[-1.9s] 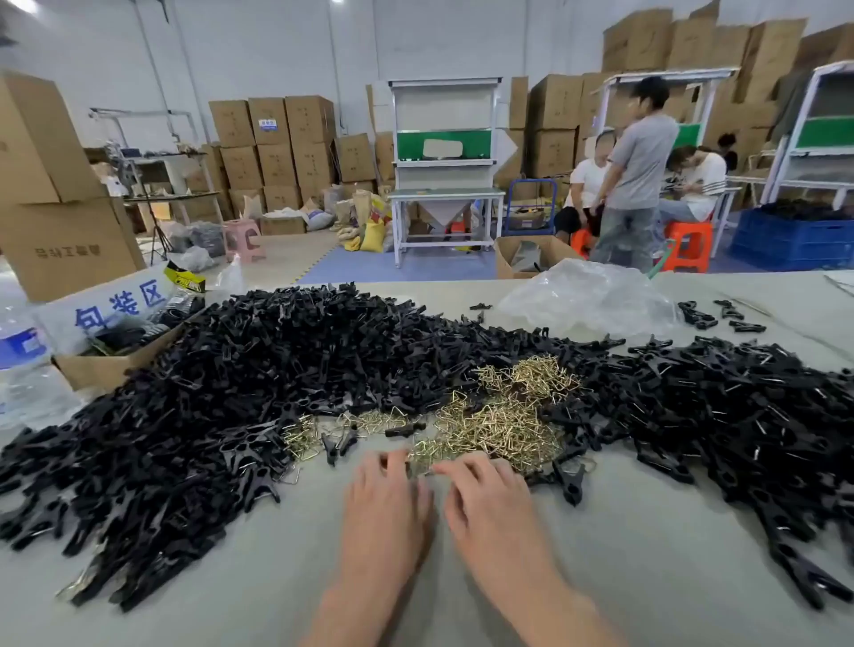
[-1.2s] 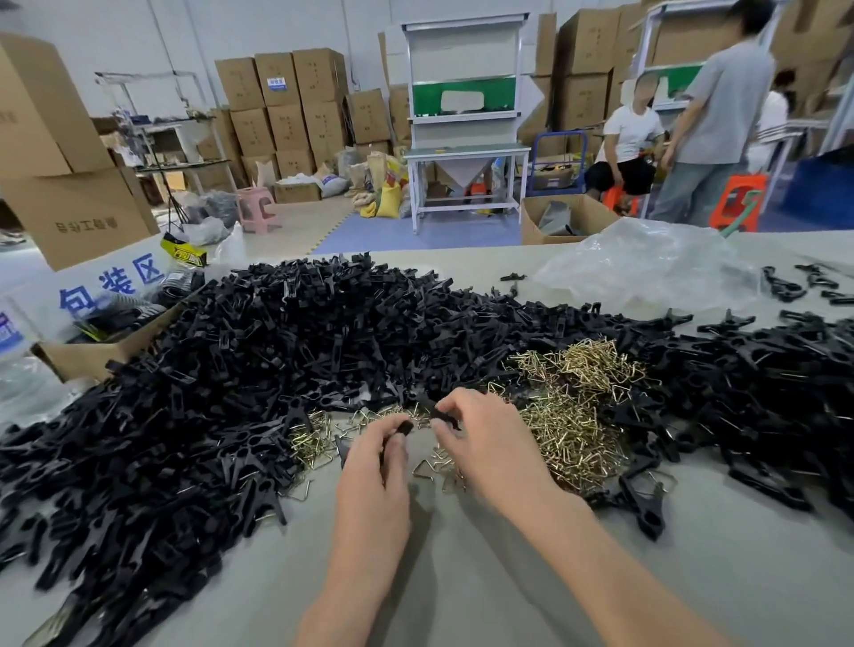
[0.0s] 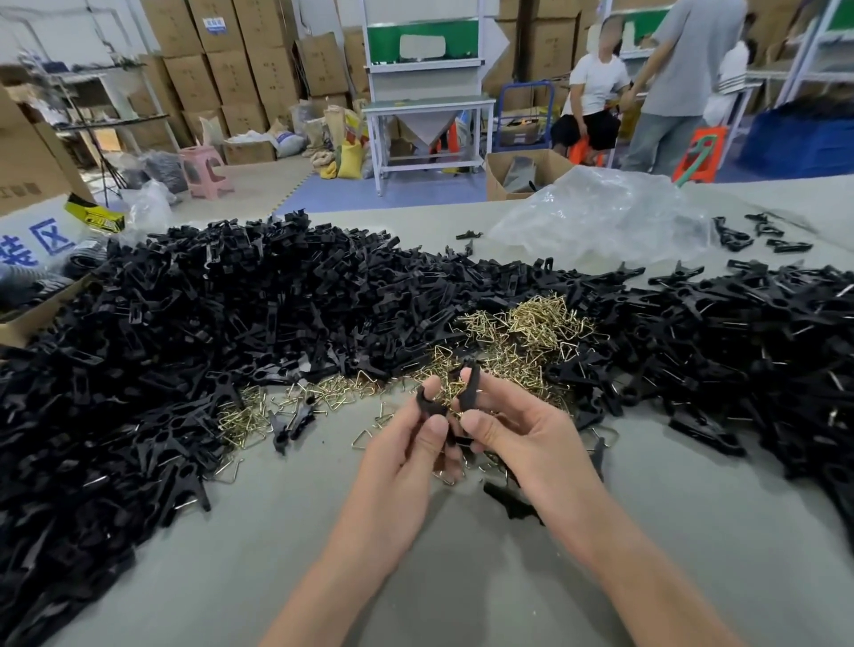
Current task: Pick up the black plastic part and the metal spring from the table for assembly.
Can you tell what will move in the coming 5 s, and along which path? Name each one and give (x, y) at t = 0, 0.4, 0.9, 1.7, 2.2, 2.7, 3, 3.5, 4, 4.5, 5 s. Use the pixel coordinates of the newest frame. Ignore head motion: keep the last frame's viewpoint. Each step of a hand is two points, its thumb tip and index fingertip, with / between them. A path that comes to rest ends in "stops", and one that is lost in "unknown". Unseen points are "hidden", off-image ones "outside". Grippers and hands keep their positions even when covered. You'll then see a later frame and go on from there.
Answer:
black plastic clip half: (430, 404) (436, 406) (429, 413) (449, 403) (449, 406) (454, 406) (488, 379) (473, 402) (454, 430) (447, 442) (446, 443)
black plastic clip half: (470, 388) (472, 389) (468, 393) (466, 402) (466, 404) (460, 406) (492, 378) (476, 391) (455, 418) (450, 430) (447, 431)
brass wire spring: hidden hidden hidden hidden hidden (447, 475) (446, 466) (416, 430) (422, 425) (432, 435) (431, 436)
left hand: (447, 417)/(467, 386) (444, 417)/(453, 390) (433, 425)/(455, 386) (444, 422)/(453, 391) (447, 422)/(450, 407) (446, 430)/(466, 411) (471, 482)/(456, 457) (418, 436)/(433, 403) (416, 421)/(428, 411) (418, 422)/(429, 427) (418, 424)/(435, 434)
right hand: (458, 415)/(454, 366) (463, 415)/(463, 368) (462, 423)/(453, 382) (453, 426)/(452, 392) (453, 426)/(454, 396) (453, 436)/(462, 416) (483, 406)/(494, 386) (471, 417)/(481, 398) (455, 443)/(446, 406) (451, 450)/(438, 417) (449, 451)/(437, 419)

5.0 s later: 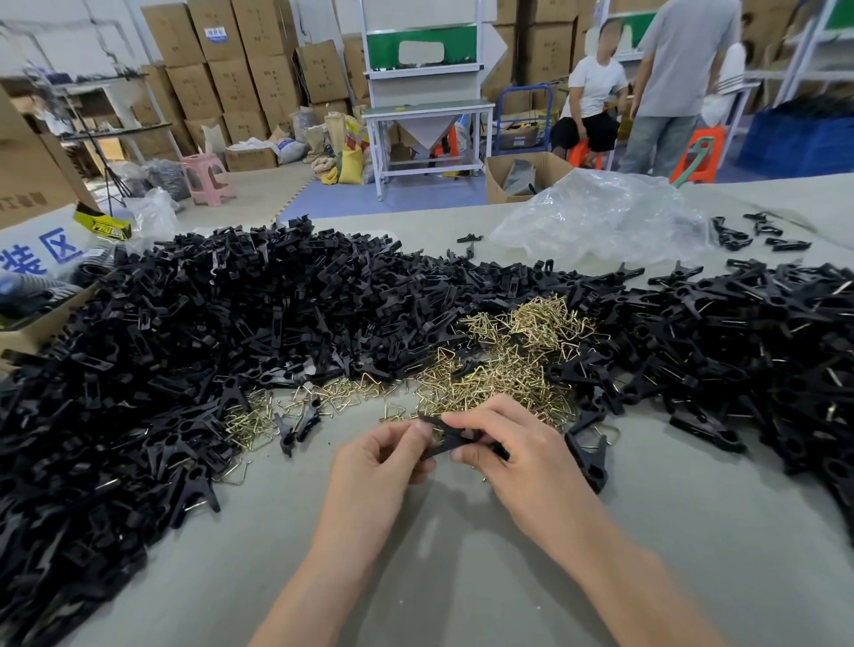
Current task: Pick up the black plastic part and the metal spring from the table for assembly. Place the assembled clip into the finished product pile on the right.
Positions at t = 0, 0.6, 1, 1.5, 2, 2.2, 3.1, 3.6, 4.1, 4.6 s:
black plastic clip half: (450, 443) (424, 442) (467, 449) (464, 451) (464, 423) (630, 335) hidden hidden hidden hidden
black plastic clip half: (451, 431) (428, 435) (472, 443) (468, 446) (468, 419) (636, 331) hidden hidden hidden hidden
brass wire spring: (435, 436) (414, 436) hidden hidden hidden hidden hidden hidden hidden hidden
black plastic clip half: (308, 426) (308, 426) (308, 426) (308, 426) (308, 426) (308, 426) (309, 414) (302, 417) (391, 397) (360, 402)
black plastic clip half: hidden hidden hidden hidden hidden hidden hidden (448, 439) (414, 454) (439, 411)
left hand: (422, 424)/(438, 434) (469, 433)/(463, 450) (458, 439)/(481, 443) (460, 442)/(470, 450) (475, 433)/(474, 408) (459, 431)/(458, 399) (315, 424)/(303, 413) (299, 424)/(297, 406) (403, 403)/(402, 384) (379, 404)/(378, 388)
right hand: (453, 450)/(441, 419) (442, 461)/(431, 381) (435, 463)/(422, 425) (442, 461)/(428, 437) (464, 443)/(461, 403) (612, 344)/(631, 319) (446, 437)/(439, 421) (459, 427)/(445, 402) (407, 434)/(401, 403) (426, 418)/(429, 387)

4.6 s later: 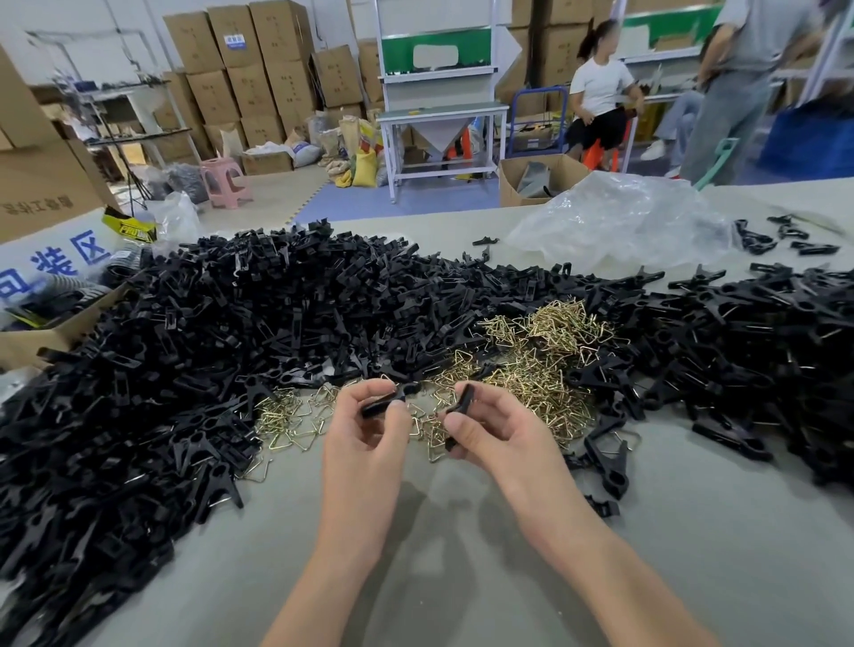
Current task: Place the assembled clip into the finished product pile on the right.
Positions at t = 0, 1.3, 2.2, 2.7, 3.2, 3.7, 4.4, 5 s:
black plastic clip half: (383, 403) (443, 409) (482, 397) (475, 409) (456, 429) (449, 433) (428, 444) (425, 443)
black plastic clip half: (459, 414) (462, 409) (484, 386) (475, 395) (456, 416) (449, 422) (434, 438) (429, 436)
brass wire spring: hidden hidden (423, 432) (408, 410) (436, 426) (437, 431) hidden hidden
left hand: (399, 405)/(399, 389) (439, 426)/(458, 402) (439, 438)/(431, 417) (400, 408)/(420, 395) (426, 417)/(418, 384) (427, 424)/(428, 397) (410, 388)/(447, 402) (393, 402)/(433, 411)
right hand: (447, 419)/(449, 389) (446, 428)/(440, 393) (481, 404)/(481, 373) (483, 412)/(472, 383) (471, 428)/(447, 401) (462, 436)/(446, 410) (428, 465)/(406, 385) (416, 474)/(402, 389)

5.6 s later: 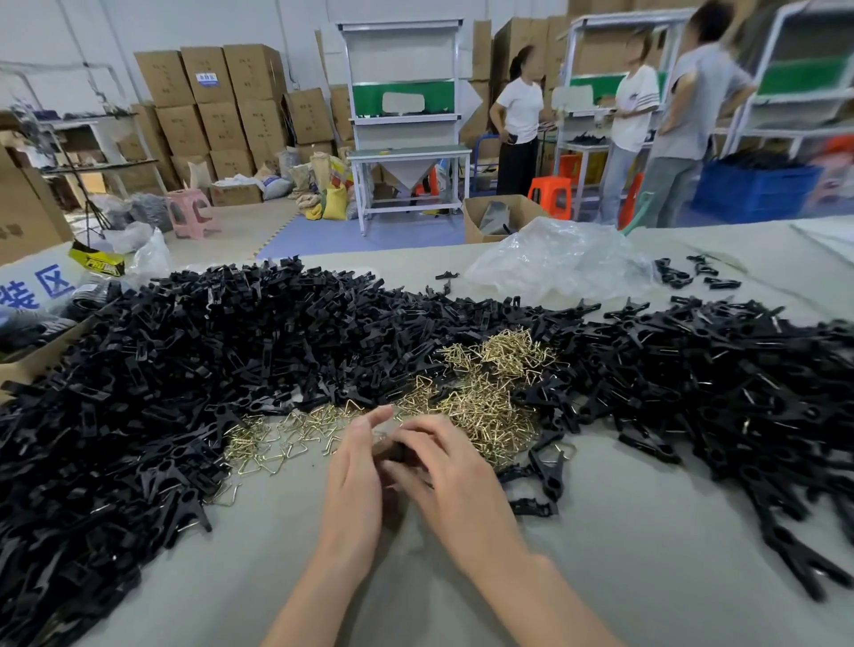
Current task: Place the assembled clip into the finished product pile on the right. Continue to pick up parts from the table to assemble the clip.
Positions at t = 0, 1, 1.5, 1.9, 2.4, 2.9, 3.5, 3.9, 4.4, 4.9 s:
black plastic clip half: hidden hidden (349, 408) (322, 425) (341, 398) (392, 416) (392, 417) (382, 414) (407, 415) (416, 410)
black plastic clip half: hidden hidden hidden (374, 498) (436, 444) (440, 401) (436, 406) (439, 404) (426, 414) (424, 411)
left hand: (367, 418)/(398, 408) (349, 414)/(315, 385) (353, 415)/(348, 404) (336, 409)/(334, 433) (349, 407)/(355, 394) (404, 425)/(405, 405) (392, 419)/(404, 403) (393, 414)/(406, 405) (410, 427)/(423, 402) (406, 434)/(415, 400)
right hand: (389, 461)/(391, 433) (422, 436)/(406, 410) (430, 437)/(416, 417) (378, 466)/(380, 443) (402, 433)/(406, 437) (432, 421)/(426, 383) (429, 417)/(428, 391) (429, 412)/(434, 389) (419, 428)/(423, 402) (416, 427)/(415, 402)

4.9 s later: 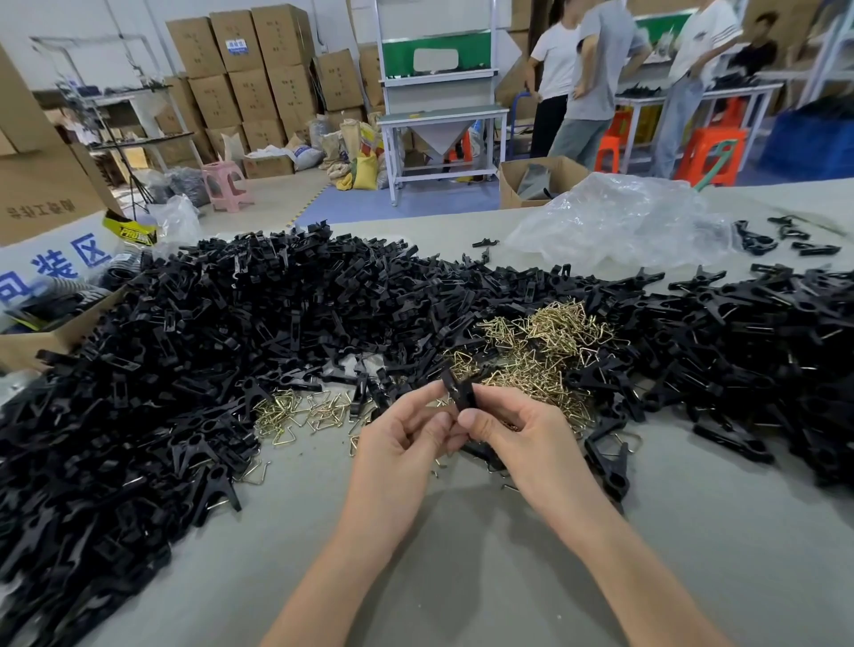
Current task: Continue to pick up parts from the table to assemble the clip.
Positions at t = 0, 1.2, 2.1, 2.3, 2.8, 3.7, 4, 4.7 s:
black plastic clip half: (456, 392) (499, 387) (476, 398) (482, 394) (478, 399) (458, 416) (441, 422) (447, 446)
black plastic clip half: (466, 394) (501, 375) (478, 386) (486, 383) (481, 387) (459, 404) (445, 415) (453, 442)
brass wire spring: hidden (434, 411) (425, 405) (435, 399) (425, 389) (441, 404) hidden hidden
left hand: (444, 418)/(455, 382) (434, 410)/(433, 412) (416, 402)/(425, 403) (427, 406)/(439, 407) (420, 395)/(428, 400) (436, 405)/(440, 415) (422, 407)/(446, 433) (418, 381)/(468, 421)
right hand: (456, 412)/(455, 383) (497, 393)/(493, 364) (471, 409)/(468, 378) (474, 407)/(473, 377) (474, 408)/(472, 375) (459, 427)/(456, 393) (433, 440)/(443, 409) (430, 450)/(422, 429)

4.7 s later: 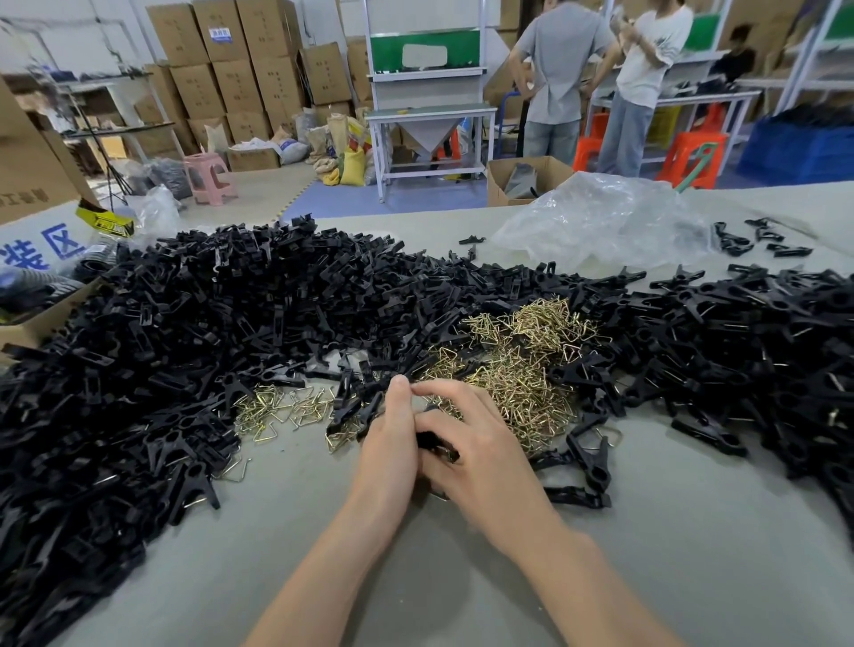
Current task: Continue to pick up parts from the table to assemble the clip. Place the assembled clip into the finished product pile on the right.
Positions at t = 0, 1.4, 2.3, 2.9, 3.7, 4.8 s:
black plastic clip half: hidden (352, 417) (353, 403) (403, 412) (424, 392) (425, 377)
black plastic clip half: hidden hidden hidden (448, 433) (471, 409) (465, 385)
left hand: (400, 378)/(450, 417) (365, 413)/(339, 387) (369, 397)/(372, 373) (405, 419)/(426, 373) (435, 400)/(444, 375) (429, 393)/(449, 370)
right hand: (413, 447)/(404, 426) (445, 412)/(428, 393) (446, 416)/(433, 408) (425, 428)/(425, 392) (444, 399)/(436, 389) (469, 372)/(461, 345)

